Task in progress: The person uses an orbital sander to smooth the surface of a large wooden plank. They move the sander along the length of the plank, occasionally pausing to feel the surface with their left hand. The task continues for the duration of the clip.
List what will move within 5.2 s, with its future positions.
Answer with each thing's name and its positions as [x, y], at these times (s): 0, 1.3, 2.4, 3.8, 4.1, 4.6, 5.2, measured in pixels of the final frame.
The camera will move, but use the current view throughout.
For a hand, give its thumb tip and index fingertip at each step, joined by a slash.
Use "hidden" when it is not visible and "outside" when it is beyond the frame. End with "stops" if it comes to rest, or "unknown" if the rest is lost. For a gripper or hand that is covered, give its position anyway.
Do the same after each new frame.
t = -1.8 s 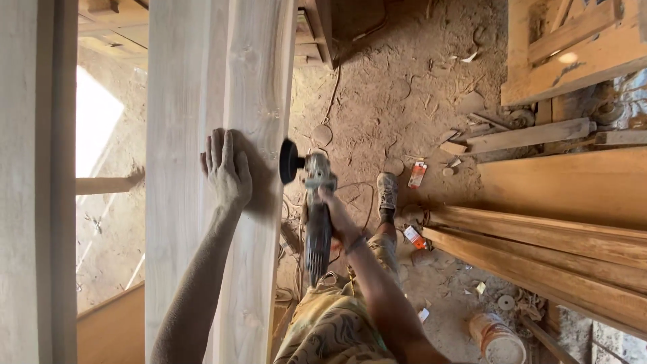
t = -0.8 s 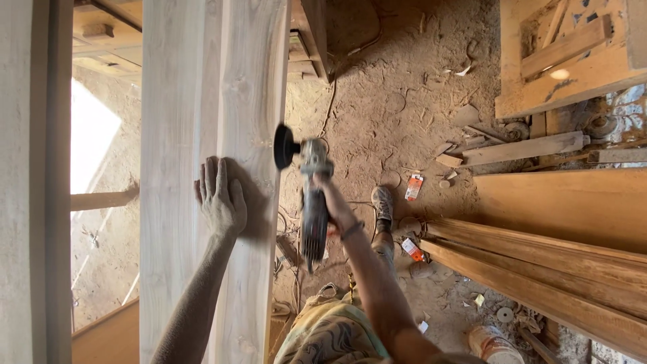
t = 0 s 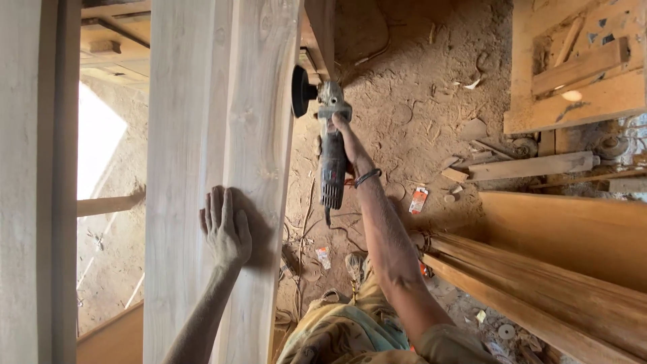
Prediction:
gray electric sander with black disc: [332, 126] [312, 301] [305, 363] [305, 354] [315, 291] outside outside
left hand: [242, 214]/[228, 191] [214, 320]/[195, 301] outside outside outside outside outside
right hand: [329, 111]/[315, 128] [308, 296]/[305, 289] outside/[290, 342] [297, 357]/[299, 331] [309, 291]/[299, 269] outside outside

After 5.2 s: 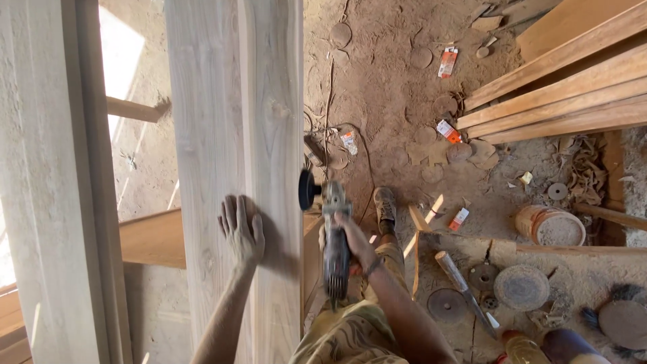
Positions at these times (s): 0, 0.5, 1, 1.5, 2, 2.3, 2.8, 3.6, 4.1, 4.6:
gray electric sander with black disc: [336, 224] [343, 90] [333, 229] [332, 322] [333, 194] [331, 241] [329, 353] [329, 296] [326, 328] outside
left hand: [258, 217]/[239, 198] [260, 226]/[241, 206] [254, 228]/[238, 210] [250, 228]/[238, 211] [248, 229]/[237, 212] [247, 232]/[236, 214] [261, 331]/[251, 313] [262, 357]/[251, 340] [261, 360]/[249, 344] outside
right hand: [325, 213]/[320, 222] [325, 75]/[328, 79] [328, 228]/[325, 216] [318, 317]/[323, 302] [332, 186]/[320, 190] [333, 231]/[325, 248] [314, 361]/[317, 327] [321, 304]/[320, 283] [329, 320]/[317, 330] outside

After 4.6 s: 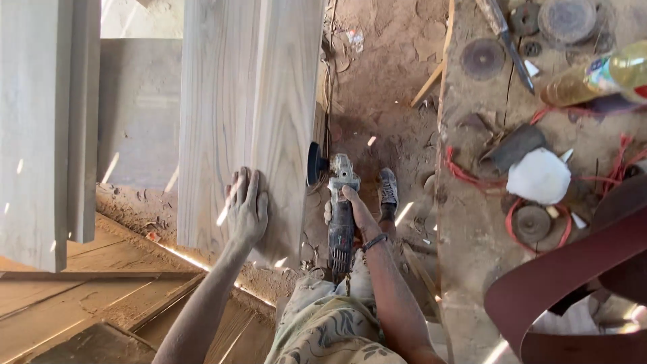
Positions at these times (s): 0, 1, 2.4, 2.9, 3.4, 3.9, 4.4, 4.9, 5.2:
gray electric sander with black disc: [342, 199] [356, 109] [346, 210] [334, 293] [336, 265] [330, 315] [335, 288] [332, 312] [333, 314]
left hand: [265, 196]/[256, 174] [268, 200]/[258, 178] [268, 207]/[258, 186] [268, 210]/[258, 188] [266, 208]/[256, 188] [267, 208]/[258, 187] [267, 209]/[258, 187] [270, 207]/[260, 188] [318, 237]/[302, 204]
right hand: [349, 186]/[322, 205] [351, 94]/[343, 107] [341, 198]/[331, 214] [328, 285]/[321, 283] [337, 257]/[333, 261] [322, 307]/[317, 311] [335, 277]/[321, 298] [322, 306]/[316, 310] [332, 308]/[321, 307]

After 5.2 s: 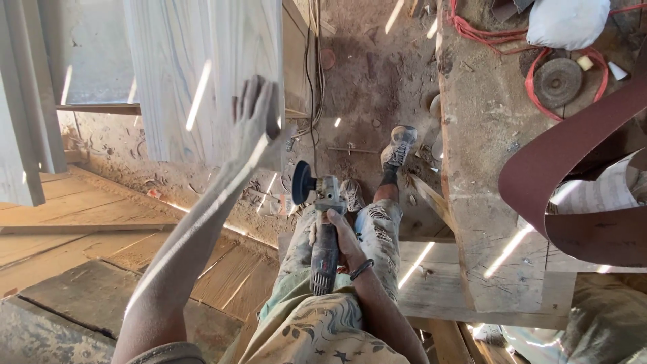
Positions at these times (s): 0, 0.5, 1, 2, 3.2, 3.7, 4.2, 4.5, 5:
gray electric sander with black disc: [326, 217] [315, 198] [325, 2] [293, 109] [256, 126] [227, 135] [223, 149] [217, 150] [230, 148]
left hand: [296, 124]/[272, 84] [239, 157]/[212, 132] [299, 128]/[265, 95] [302, 181]/[280, 155] [294, 211]/[253, 183] [311, 258]/[293, 260] [310, 240]/[298, 246] [318, 237]/[305, 246] [315, 231]/[305, 240]
right hand: [323, 210]/[312, 213] [314, 188]/[310, 191] outside/[325, 3] [275, 137]/[294, 105] [256, 160]/[267, 121] [238, 166]/[227, 122] [238, 172]/[219, 137] [232, 173]/[217, 141] [241, 171]/[225, 136]

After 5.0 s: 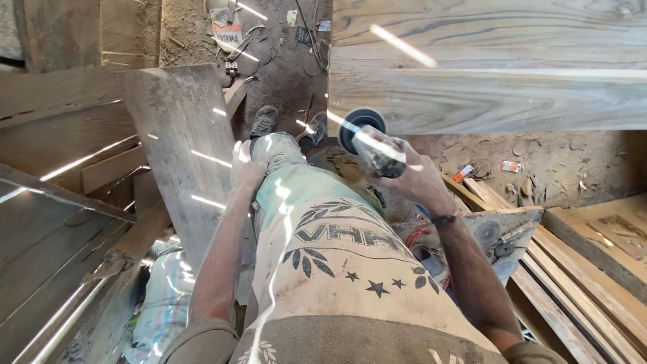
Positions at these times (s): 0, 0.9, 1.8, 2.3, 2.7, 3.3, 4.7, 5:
gray electric sander with black disc: [382, 155] [378, 157] [493, 161] [360, 170] [469, 162] [349, 158] [395, 125] [409, 96]
left hand: [266, 157]/[247, 141] [268, 164]/[249, 152] [355, 164]/[370, 134] [286, 166]/[269, 127] [361, 170]/[375, 133] [267, 149]/[253, 110] [299, 84]/[280, 53] [297, 86]/[277, 58]
right hand: [368, 175]/[388, 139] [367, 182]/[380, 143] [466, 164]/[481, 165] [345, 194]/[365, 160] [447, 161]/[466, 157] [330, 180]/[355, 148] [381, 150]/[396, 118] [397, 125]/[414, 91]

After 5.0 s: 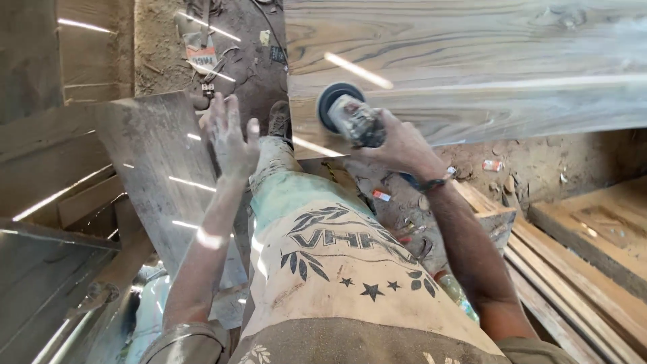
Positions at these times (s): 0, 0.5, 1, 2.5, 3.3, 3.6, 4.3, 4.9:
gray electric sander with black disc: [362, 125] [504, 135] [536, 141] [574, 85] [350, 26] [445, 8] outside [498, 23]
left hand: [258, 119]/[235, 93] [397, 139]/[401, 106] [387, 131]/[388, 100] [395, 68]/[388, 29] [245, 66]/[224, 51] [340, 17]/outside [450, 42]/[454, 0] [347, 1]/outside
right hand: [352, 154]/[368, 119] [476, 142]/[497, 130] [510, 146]/[522, 147] [556, 81]/[563, 85] [333, 51]/[351, 20] [424, 33]/[447, 14] [636, 48]/[625, 63] [483, 36]/[495, 24]

